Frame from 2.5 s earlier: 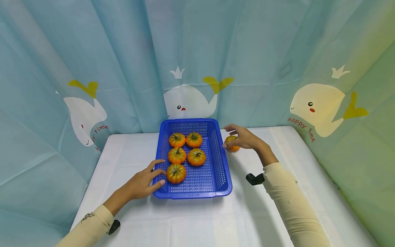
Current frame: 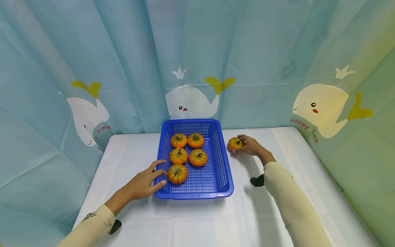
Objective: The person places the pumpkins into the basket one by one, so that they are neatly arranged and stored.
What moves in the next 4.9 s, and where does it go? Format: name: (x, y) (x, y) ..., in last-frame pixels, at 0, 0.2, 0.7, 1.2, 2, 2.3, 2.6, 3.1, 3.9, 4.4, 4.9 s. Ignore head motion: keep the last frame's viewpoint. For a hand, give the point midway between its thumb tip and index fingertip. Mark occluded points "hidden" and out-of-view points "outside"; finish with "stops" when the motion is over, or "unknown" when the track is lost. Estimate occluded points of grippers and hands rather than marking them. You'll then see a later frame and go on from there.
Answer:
small orange pumpkin: (235, 144) (237, 143) (237, 140) (237, 136) (228, 132) (222, 133) (216, 134) (207, 136) (198, 141) (197, 142) (197, 146)
right hand: (244, 144) (244, 143) (245, 140) (244, 137) (235, 132) (229, 133) (223, 134) (214, 136) (205, 141) (204, 142) (203, 145)

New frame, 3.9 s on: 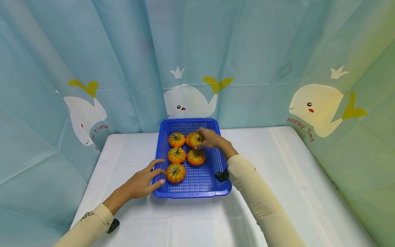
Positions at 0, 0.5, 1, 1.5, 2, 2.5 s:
small orange pumpkin: (196, 141) (195, 141) (195, 145) (196, 152) (196, 154) (195, 155)
small orange pumpkin: (196, 157) (196, 157) (197, 162) (198, 171) stops
right hand: (203, 140) (202, 141) (201, 144) (203, 151) stops

